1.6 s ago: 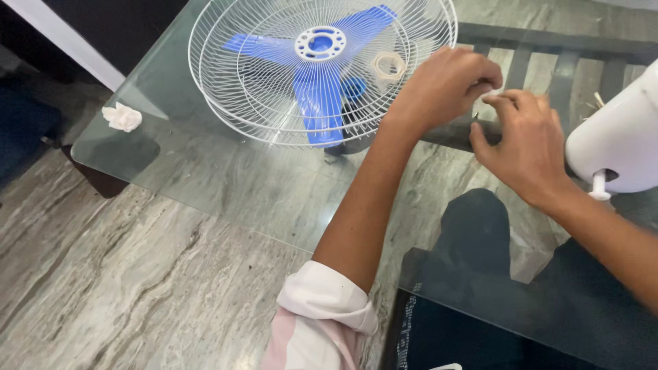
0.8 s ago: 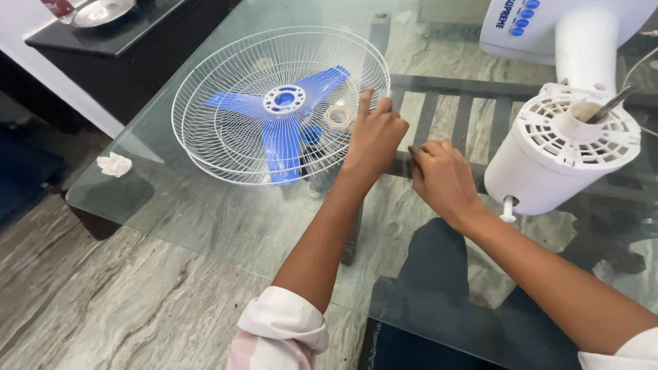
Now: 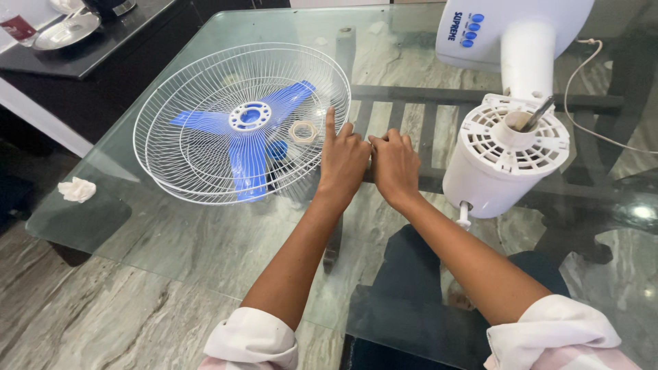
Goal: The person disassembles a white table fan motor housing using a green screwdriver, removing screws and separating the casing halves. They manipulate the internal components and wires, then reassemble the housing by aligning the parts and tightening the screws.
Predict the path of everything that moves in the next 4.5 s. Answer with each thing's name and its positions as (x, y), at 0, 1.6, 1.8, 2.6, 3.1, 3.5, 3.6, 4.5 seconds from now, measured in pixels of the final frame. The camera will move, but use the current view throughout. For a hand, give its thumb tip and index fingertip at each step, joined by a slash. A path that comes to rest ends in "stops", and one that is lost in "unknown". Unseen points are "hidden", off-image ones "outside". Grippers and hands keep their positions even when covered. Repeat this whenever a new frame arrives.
white table fan body with motor housing: (514, 128) (514, 128) (514, 128) (513, 124) (504, 135) (490, 148) (483, 150) (487, 128)
green screwdriver: hidden hidden hidden outside (534, 108) (503, 111) (490, 112) (563, 131)
left hand: (359, 151)/(358, 154) (437, 158)/(429, 122) (466, 177)/(443, 113) (532, 185)/(470, 96) (518, 191)/(460, 112) (498, 198)/(452, 113) (493, 199)/(450, 113) (514, 191)/(424, 124)

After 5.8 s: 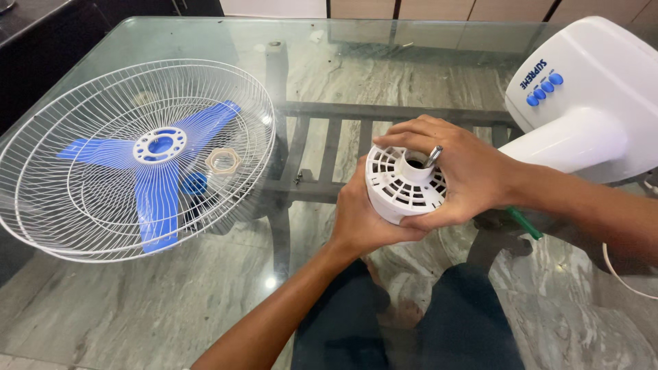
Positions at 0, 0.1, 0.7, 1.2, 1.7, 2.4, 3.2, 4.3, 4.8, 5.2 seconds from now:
white table fan body with motor housing: (411, 180) (413, 180) (418, 182) (416, 175) (417, 171) (419, 171) (409, 168) (412, 187) (416, 192) (420, 186)
left hand: (427, 225)/(391, 150) (425, 225)/(393, 151) (426, 231)/(400, 152) (432, 218)/(388, 141) (431, 217)/(388, 137) (432, 219)/(386, 141) (424, 207)/(385, 142) (432, 222)/(385, 141) (434, 227)/(397, 151) (425, 225)/(388, 144)
right hand: (417, 221)/(382, 141) (422, 220)/(381, 143) (430, 226)/(381, 155) (406, 214)/(421, 137) (410, 213)/(431, 138) (432, 221)/(428, 141) (417, 208)/(430, 134) (393, 176)/(426, 155) (401, 171)/(429, 161) (423, 180)/(408, 147)

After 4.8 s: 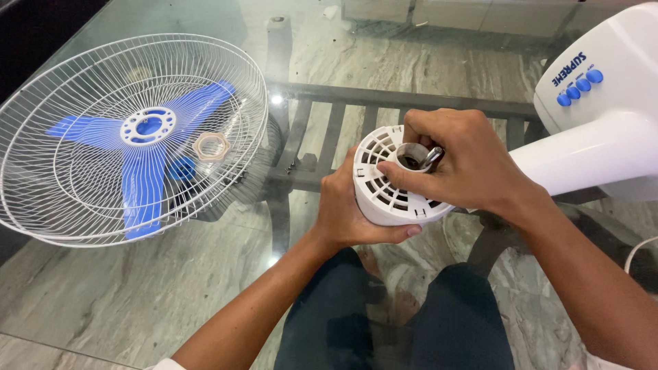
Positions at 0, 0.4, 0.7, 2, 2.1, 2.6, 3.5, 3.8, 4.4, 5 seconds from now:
white table fan body with motor housing: (401, 190) (404, 184) (423, 178) (418, 174) (417, 175) (415, 175) (395, 149) (394, 147) (403, 152) (408, 155)
left hand: (416, 228)/(383, 145) (406, 226)/(374, 137) (404, 223)/(368, 165) (416, 230)/(384, 143) (414, 232)/(386, 145) (391, 220)/(370, 125) (353, 197)/(348, 114) (352, 158)/(345, 127) (399, 228)/(324, 109) (406, 231)/(330, 120)
right hand: (385, 167)/(416, 157) (406, 179)/(393, 142) (471, 169)/(457, 139) (466, 222)/(445, 156) (470, 227)/(453, 170) (457, 208)/(454, 170) (437, 175)/(431, 141) (437, 164)/(432, 141) (454, 140)/(451, 135) (450, 152)/(454, 144)

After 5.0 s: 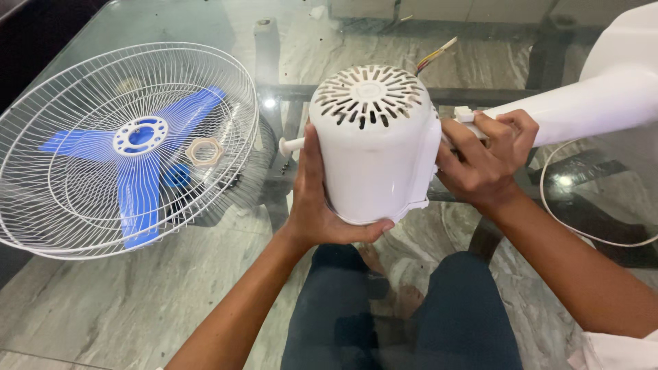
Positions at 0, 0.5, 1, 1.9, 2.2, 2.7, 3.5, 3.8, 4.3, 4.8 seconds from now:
white table fan body with motor housing: (386, 144) (396, 142) (385, 147) (387, 115) (407, 110) (418, 123) stops
left hand: (388, 219)/(301, 115) (392, 221)/(334, 154) (380, 217)/(315, 147) (381, 156)/(322, 76) (397, 114)/(354, 65) (402, 111)/(367, 91) (363, 143)/(354, 131) (322, 175)/(311, 149) (271, 178)/(278, 146) (275, 181)/(283, 167)
right hand: (429, 139)/(432, 130) (421, 137)/(436, 131) (417, 143)/(429, 133) (433, 136)/(422, 106) (441, 138)/(441, 111) (453, 156)/(455, 127) (467, 162)/(460, 115) (481, 147)/(470, 97) (324, 186)/(320, 176) (310, 175)/(302, 169)

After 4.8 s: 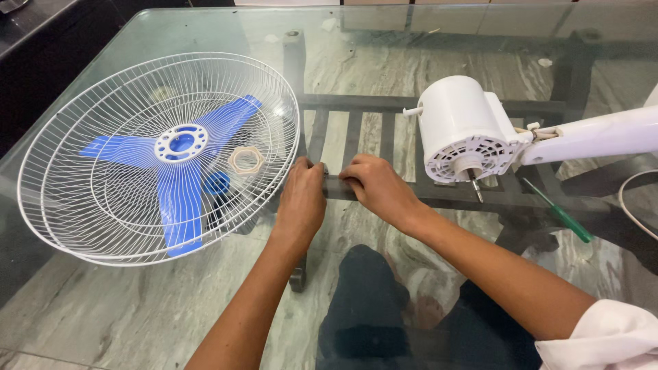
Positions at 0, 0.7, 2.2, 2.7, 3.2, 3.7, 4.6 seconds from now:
white table fan body with motor housing: (473, 132) (473, 132) (485, 125) (491, 125) (486, 128) (474, 149) (471, 161)
green screwdriver: (560, 214) (560, 214) (545, 212) (605, 140) (576, 129) (573, 141) (558, 147)
left hand: (312, 187)/(320, 174) (319, 179)/(324, 168) (425, 167)/(471, 111) (429, 166)/(473, 114) (448, 174)/(480, 112) (412, 186)/(447, 101) (429, 202)/(442, 128)
right hand: (348, 182)/(340, 177) (334, 174)/(328, 164) (544, 218)/(547, 186) (572, 156)/(608, 139) (556, 164)/(580, 125) (568, 204)/(579, 141) (551, 200)/(566, 152)

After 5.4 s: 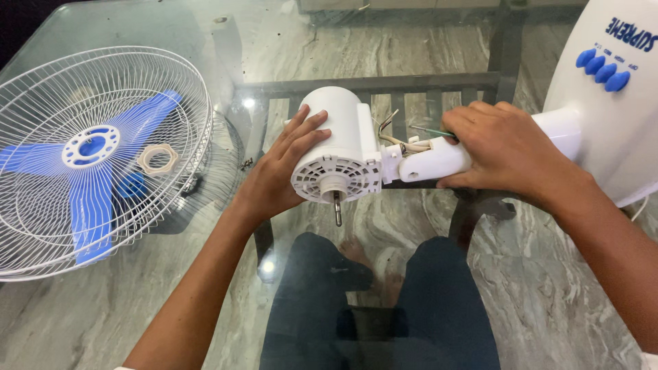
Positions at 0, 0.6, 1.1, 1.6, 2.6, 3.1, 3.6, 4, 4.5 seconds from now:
white table fan body with motor housing: (350, 146) (351, 145) (350, 150) (347, 147) (345, 149) (351, 151) (353, 158) stops
green screwdriver: (442, 134) (449, 129) (398, 147) (373, 107) (369, 119) (349, 118) (348, 123) (352, 124) (369, 126)
left hand: (333, 192)/(330, 134) (331, 192)/(337, 137) (299, 182)/(334, 137) (332, 181)/(325, 160) (338, 182)/(324, 161) (336, 183)/(322, 160) (343, 192)/(335, 136) (350, 198)/(334, 134) (351, 197)/(336, 135)
right hand: (442, 190)/(453, 140) (430, 166)/(456, 137) (405, 161)/(392, 137) (373, 125)/(363, 113) (369, 98)/(368, 120) (337, 109)/(339, 107) (338, 114)/(344, 110) (348, 108)/(353, 111) (377, 103)/(378, 108)

